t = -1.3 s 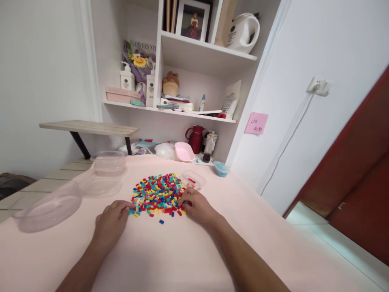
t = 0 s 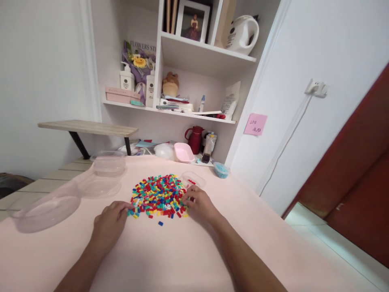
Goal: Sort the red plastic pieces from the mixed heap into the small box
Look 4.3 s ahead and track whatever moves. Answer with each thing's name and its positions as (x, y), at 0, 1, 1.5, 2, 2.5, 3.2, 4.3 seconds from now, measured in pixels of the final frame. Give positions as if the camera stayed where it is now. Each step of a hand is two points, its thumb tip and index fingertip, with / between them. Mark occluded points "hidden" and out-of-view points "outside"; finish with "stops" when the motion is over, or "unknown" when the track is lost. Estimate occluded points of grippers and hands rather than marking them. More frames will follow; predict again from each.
red plastic piece: (183, 203) (181, 207) (195, 183) hidden hidden hidden hidden
right hand: (186, 204)/(182, 204) (185, 213)/(180, 209) (198, 183)/(198, 184) (210, 177)/(206, 177) (187, 205)/(184, 203) (185, 212)/(180, 208) (186, 211)/(183, 211)

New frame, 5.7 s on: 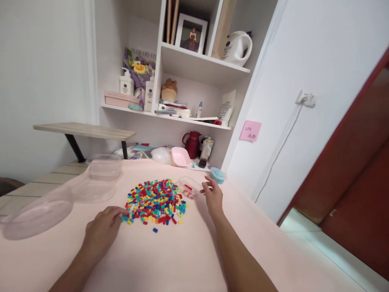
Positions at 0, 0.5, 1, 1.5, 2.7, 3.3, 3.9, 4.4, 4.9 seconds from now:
red plastic piece: (174, 221) (174, 221) (174, 221) (176, 218) (193, 191) hidden hidden hidden hidden
right hand: (204, 183)/(205, 178) (180, 212)/(177, 213) (174, 226)/(177, 222) (179, 218)/(176, 219) (195, 188)/(192, 195) (187, 205)/(181, 208) (192, 207)/(181, 206) (191, 206)/(182, 202) (190, 207)/(185, 208)

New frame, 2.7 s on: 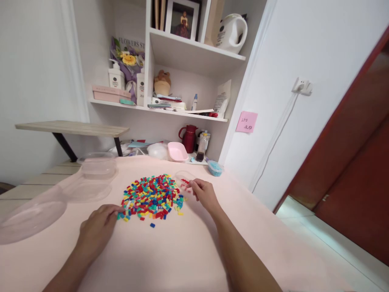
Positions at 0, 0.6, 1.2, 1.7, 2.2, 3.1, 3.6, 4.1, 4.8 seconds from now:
right hand: (191, 182)/(188, 189) (184, 200)/(178, 202) (189, 201)/(178, 201) (188, 200)/(180, 196) (187, 201)/(182, 202) (182, 201)/(179, 203) (180, 201)/(178, 202) (195, 178)/(193, 176) (172, 210)/(170, 205)

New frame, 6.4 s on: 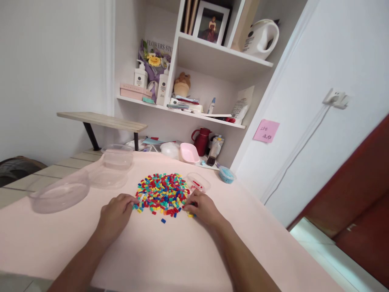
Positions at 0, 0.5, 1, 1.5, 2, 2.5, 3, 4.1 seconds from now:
red plastic piece: (184, 208) (187, 196) hidden hidden hidden hidden hidden hidden
right hand: (186, 208)/(185, 208) (190, 197)/(188, 198) (207, 183)/(205, 180) (187, 202)/(184, 200) (180, 213)/(174, 209) (183, 212)/(176, 208) (184, 212)/(180, 208) (186, 203)/(183, 205)

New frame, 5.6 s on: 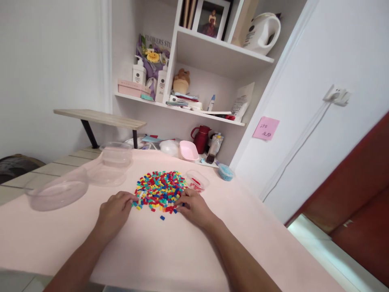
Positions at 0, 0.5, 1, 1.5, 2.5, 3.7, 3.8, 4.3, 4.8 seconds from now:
red plastic piece: hidden hidden hidden hidden hidden (177, 206) (178, 207) (187, 189) hidden
right hand: (179, 210)/(175, 207) (181, 207)/(177, 207) (179, 208)/(175, 207) (211, 177)/(209, 173) (187, 206)/(179, 202) (182, 209)/(178, 209) (182, 209)/(178, 210) (193, 188)/(189, 187) (211, 178)/(206, 177)

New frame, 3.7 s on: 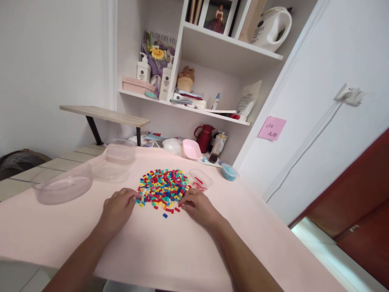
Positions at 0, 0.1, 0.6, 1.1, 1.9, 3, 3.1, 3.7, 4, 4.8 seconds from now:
blue plastic brick: (165, 216) (165, 216) (165, 216) (165, 216) (165, 216) (165, 216) (165, 216) (178, 211) stops
red plastic piece: (180, 204) (180, 205) (190, 188) hidden hidden hidden hidden hidden hidden hidden
right hand: (185, 207)/(180, 207) (184, 207)/(181, 208) (197, 186)/(192, 186) (214, 177)/(209, 176) (179, 209)/(177, 210) (188, 193)/(184, 194) (183, 199)/(179, 198) (177, 206)/(177, 207) (190, 197)/(187, 198) (189, 207)/(183, 206)

